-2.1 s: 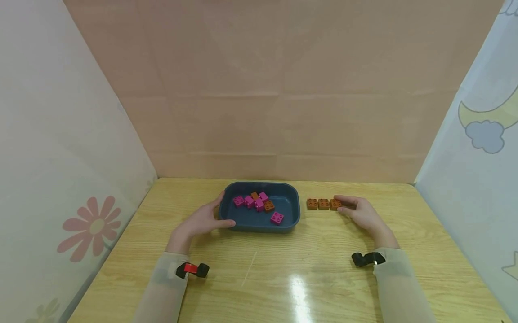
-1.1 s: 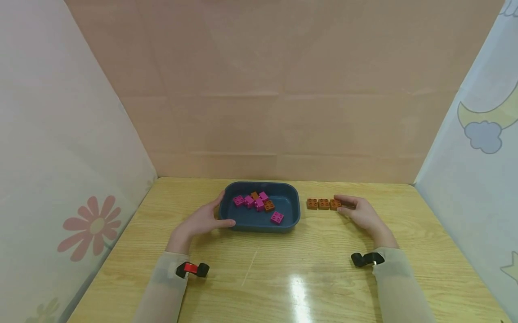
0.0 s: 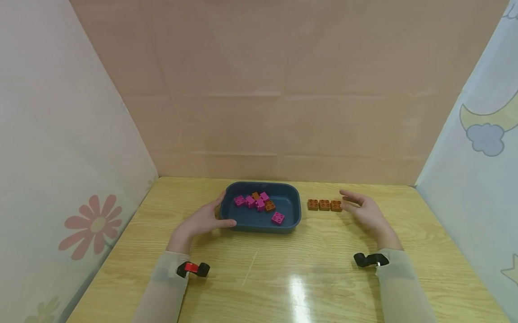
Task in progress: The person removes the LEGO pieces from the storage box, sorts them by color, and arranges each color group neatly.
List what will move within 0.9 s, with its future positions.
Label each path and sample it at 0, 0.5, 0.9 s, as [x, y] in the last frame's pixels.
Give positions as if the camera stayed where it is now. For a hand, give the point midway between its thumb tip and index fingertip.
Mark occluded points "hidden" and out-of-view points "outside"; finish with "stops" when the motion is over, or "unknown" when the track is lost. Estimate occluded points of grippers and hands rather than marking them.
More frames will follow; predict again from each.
right hand: [346, 199] [346, 190] [307, 192]

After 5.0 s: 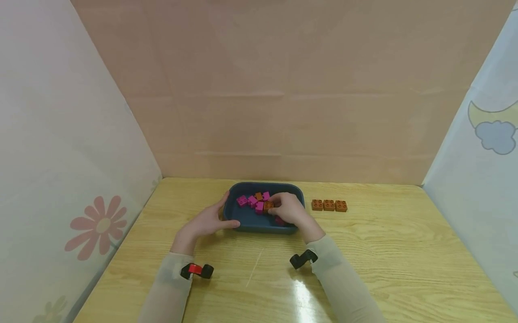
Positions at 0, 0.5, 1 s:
orange LEGO brick: [268, 206] [272, 201] [282, 193]
right hand: [271, 207] [275, 202] [287, 194]

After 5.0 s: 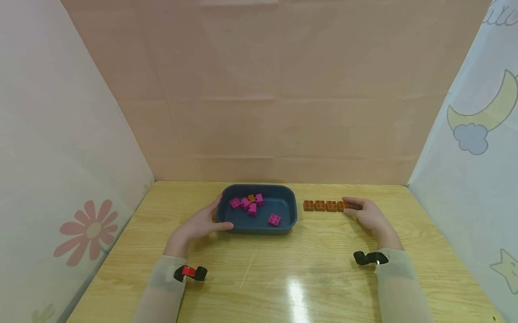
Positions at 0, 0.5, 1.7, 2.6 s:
right hand: [349, 205] [349, 205] [351, 204] [301, 186]

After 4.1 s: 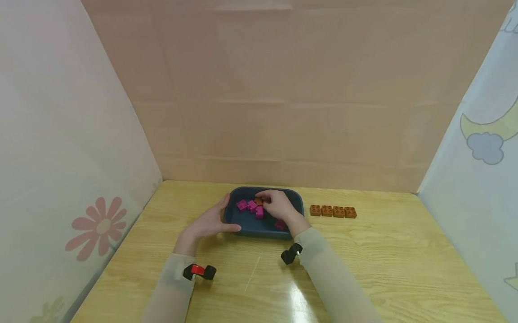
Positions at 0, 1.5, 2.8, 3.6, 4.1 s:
orange LEGO brick: [258, 201] [259, 203] [256, 201] [278, 193] [293, 189]
right hand: [262, 202] [259, 204] [258, 202] [281, 195] [297, 190]

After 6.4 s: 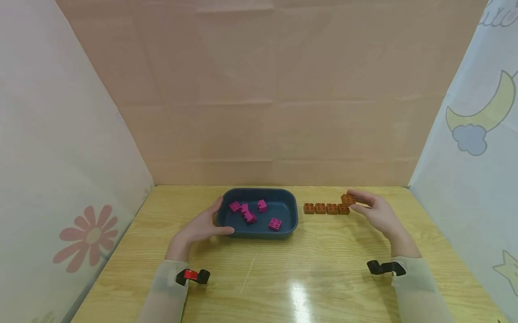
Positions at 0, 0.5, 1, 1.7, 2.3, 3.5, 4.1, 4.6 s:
orange LEGO brick: [348, 199] [357, 204] [357, 208] stops
right hand: [356, 199] [365, 204] [366, 207] [364, 207] [364, 207] [364, 206] [367, 203] [360, 197]

